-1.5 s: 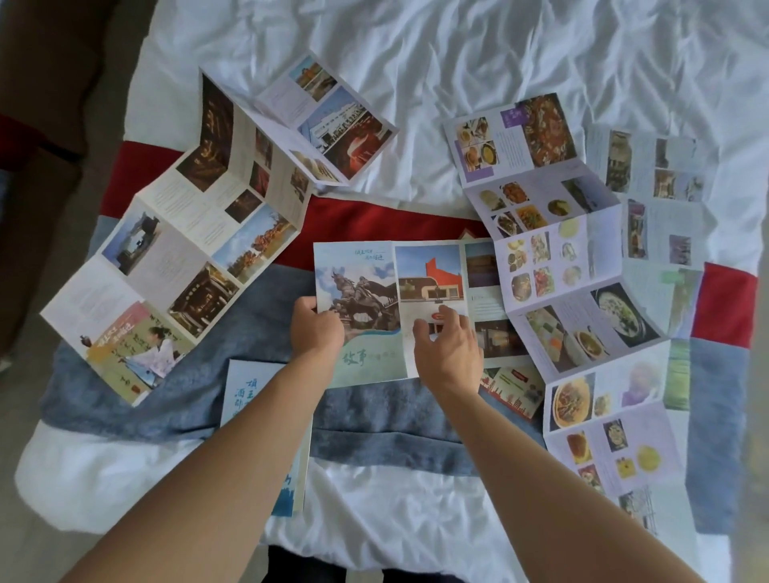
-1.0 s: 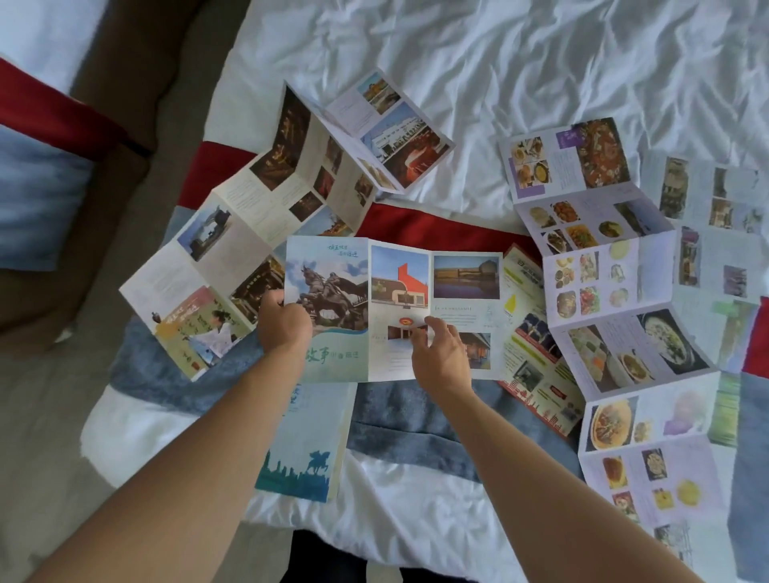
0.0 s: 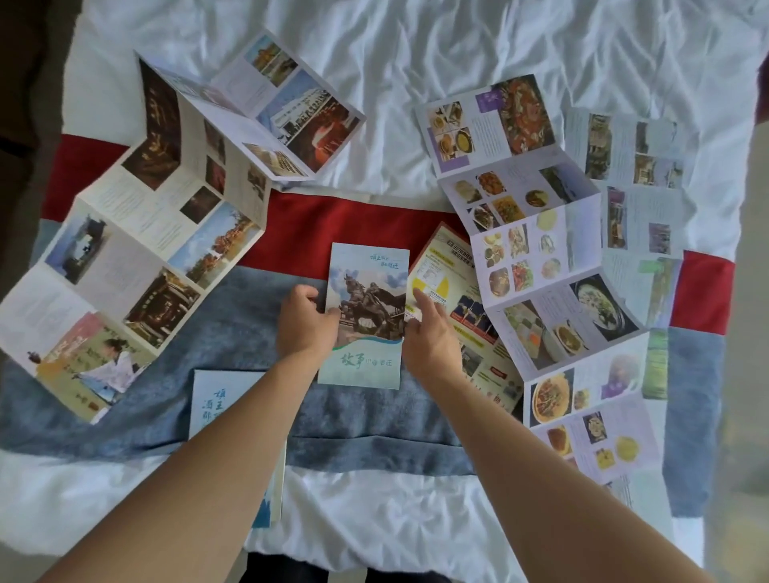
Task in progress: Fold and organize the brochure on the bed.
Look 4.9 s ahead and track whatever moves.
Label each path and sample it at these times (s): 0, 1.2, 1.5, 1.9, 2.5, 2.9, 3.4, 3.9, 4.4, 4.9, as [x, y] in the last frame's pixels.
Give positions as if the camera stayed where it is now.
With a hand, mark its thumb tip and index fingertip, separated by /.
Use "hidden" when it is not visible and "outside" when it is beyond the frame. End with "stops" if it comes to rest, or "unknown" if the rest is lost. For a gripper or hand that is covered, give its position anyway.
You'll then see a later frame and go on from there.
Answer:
teal brochure with horse statue cover: [364, 316] [286, 399] [245, 437] [244, 447] [242, 446] [246, 439] [250, 450] stops
beige brochure with wine jar cover: [168, 219] [168, 219] [168, 219] [168, 219] [168, 219] [168, 219] [168, 219] [189, 221] [187, 220] [205, 194]
left hand: [336, 308]/[323, 296] [254, 418]/[256, 371] [214, 459]/[215, 415] [205, 471]/[205, 426] [212, 466]/[205, 413] [212, 454]/[217, 405] [179, 405]/[168, 386] [97, 369]/[72, 353] outside [44, 276]/[62, 273]
right hand: [416, 319]/[419, 289] [323, 429]/[313, 379] [280, 468]/[268, 416] [275, 481]/[261, 432] [267, 475]/[262, 420] [267, 460]/[262, 412] [230, 412]/[234, 380] [141, 368]/[133, 336] [91, 329]/[107, 299] [65, 249]/[136, 233]

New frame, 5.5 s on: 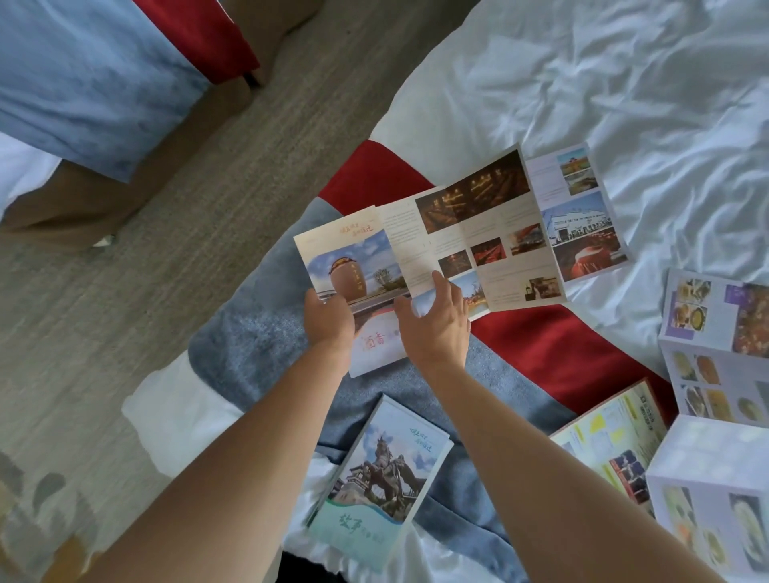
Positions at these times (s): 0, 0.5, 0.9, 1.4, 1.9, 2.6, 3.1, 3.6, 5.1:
beige brochure with wine jar cover: [451, 255] [452, 251] [486, 240] [503, 235] [474, 253] [493, 247] [487, 281] [482, 318] [387, 484]
left hand: [330, 301]/[332, 286] [349, 289]/[353, 278] [419, 265]/[419, 266] [416, 274]/[412, 266] [412, 272]/[415, 258] [455, 243]/[489, 250] [473, 271]/[478, 243] [454, 324]/[469, 283] [358, 494]/[378, 451]
right hand: [401, 296]/[437, 270] [463, 280]/[503, 261] [514, 262]/[541, 256] [488, 279]/[523, 262] [472, 270]/[510, 247] [545, 265]/[543, 244] [521, 299]/[542, 270] [509, 340]/[526, 293] [392, 501]/[432, 452]

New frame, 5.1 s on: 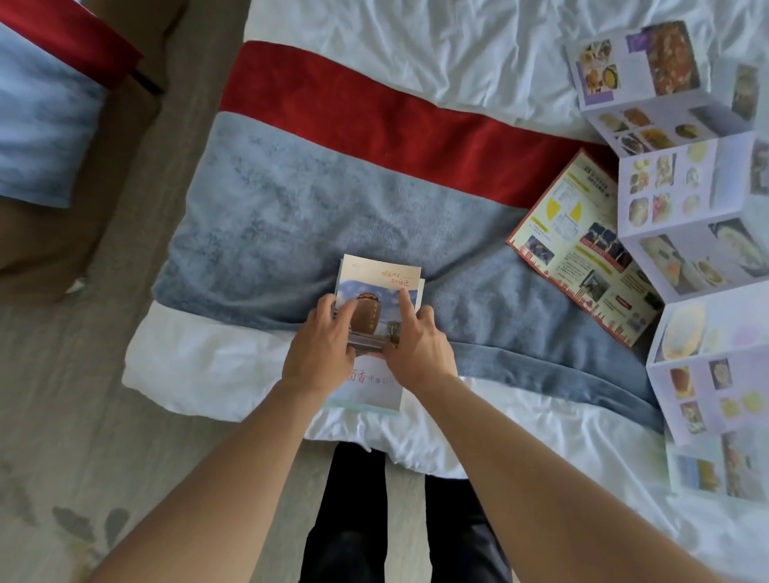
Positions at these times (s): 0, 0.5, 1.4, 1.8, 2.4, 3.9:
beige brochure with wine jar cover: [374, 332] [374, 337] [376, 315] stops
purple food brochure with crab cover: [685, 222] [685, 222] [685, 222] [685, 222] [685, 222] [659, 239]
left hand: [351, 352]/[353, 306] [345, 357]/[360, 308] [367, 321]/[374, 303] [454, 304]/[459, 270] [648, 305]/[652, 277] [741, 309]/[724, 313]
right hand: [384, 345]/[404, 288] [384, 349]/[400, 295] [397, 339]/[414, 289] [464, 317]/[482, 281] [691, 320]/[721, 285] [739, 319]/[749, 293]

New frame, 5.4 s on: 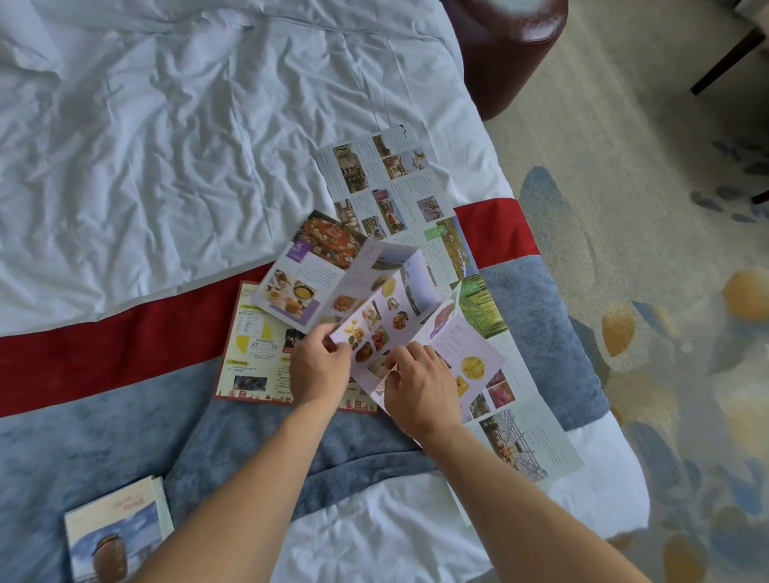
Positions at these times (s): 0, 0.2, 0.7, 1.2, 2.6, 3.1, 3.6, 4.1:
purple food brochure with crab cover: [384, 313] [397, 325] [398, 324] [404, 326] [390, 358] [385, 362] [311, 407] [199, 497]
left hand: [341, 342]/[343, 326] [364, 358]/[369, 357] [355, 360]/[350, 344] [357, 350]/[332, 326] [362, 359]/[363, 353] [356, 362]/[350, 324] [272, 422]/[271, 378] [136, 545]/[143, 502]
right hand: [399, 375]/[395, 372] [397, 362]/[392, 354] [401, 366]/[394, 354] [413, 367]/[406, 362] [424, 368]/[428, 338] [405, 371]/[420, 323] [333, 415]/[327, 366] [215, 513]/[205, 490]

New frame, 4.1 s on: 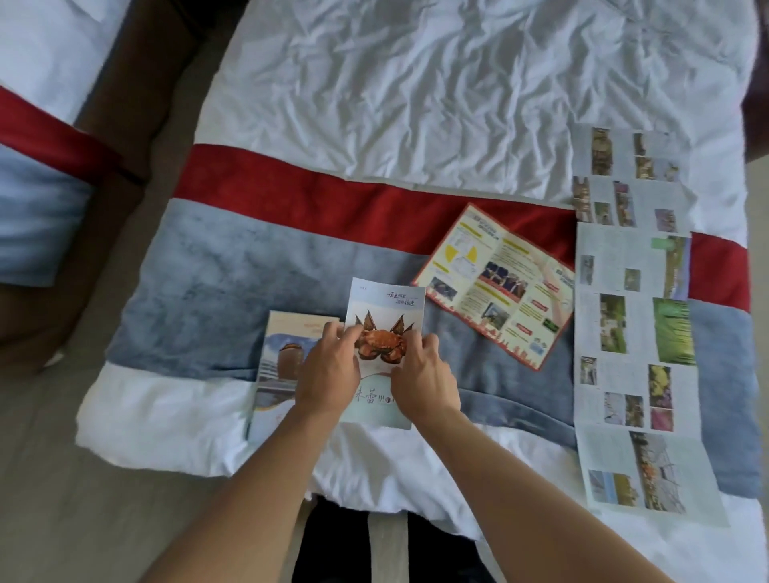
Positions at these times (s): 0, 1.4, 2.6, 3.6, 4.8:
purple food brochure with crab cover: [381, 352] [289, 375] [311, 358] stops
red leaflet with yellow inside: [495, 285] [495, 285] [495, 285] [504, 277] [515, 291]
left hand: [343, 356]/[355, 328] [284, 402]/[294, 352] [404, 329]/[403, 315] [455, 271]/[449, 238] [489, 289]/[498, 291]
right hand: [405, 367]/[402, 346] [306, 400]/[305, 358] [459, 340]/[459, 319] [507, 329]/[531, 296] [549, 312]/[550, 306]

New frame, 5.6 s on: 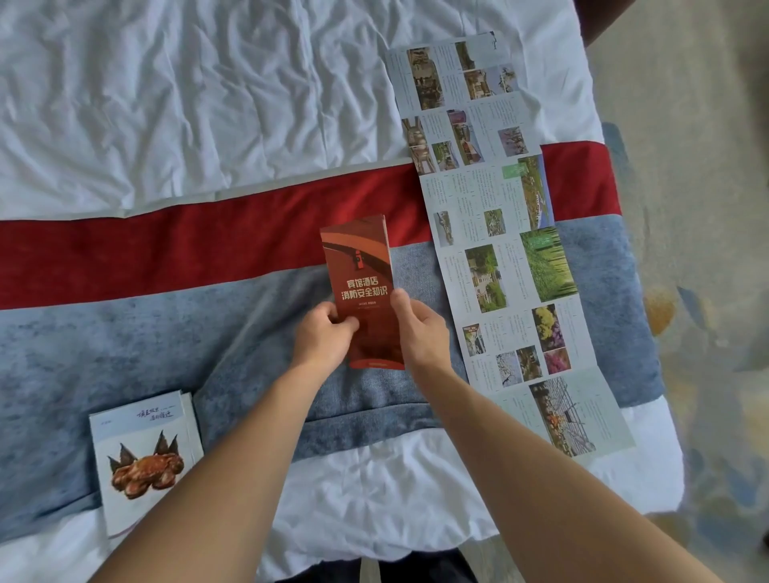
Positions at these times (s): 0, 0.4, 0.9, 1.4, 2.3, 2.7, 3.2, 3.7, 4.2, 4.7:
red leaflet with yellow inside: [364, 292] [367, 299] [349, 313] [252, 376] [144, 490] [152, 482] [147, 475] stops
left hand: [356, 321]/[349, 326] [350, 313]/[322, 274] [328, 327]/[320, 275] [227, 393]/[214, 343] [127, 516]/[111, 465] [142, 514]/[134, 460] [146, 480]/[142, 453] [312, 404]/[309, 376] [446, 341]/[439, 313] [468, 330]/[463, 290]
right hand: [392, 297]/[382, 318] [392, 322]/[385, 305] [369, 332]/[376, 266] [272, 388]/[266, 326] [168, 496]/[161, 443] [153, 505]/[153, 454] [181, 473]/[162, 433] [347, 398]/[345, 356] [464, 359]/[472, 321] [483, 348]/[493, 316]

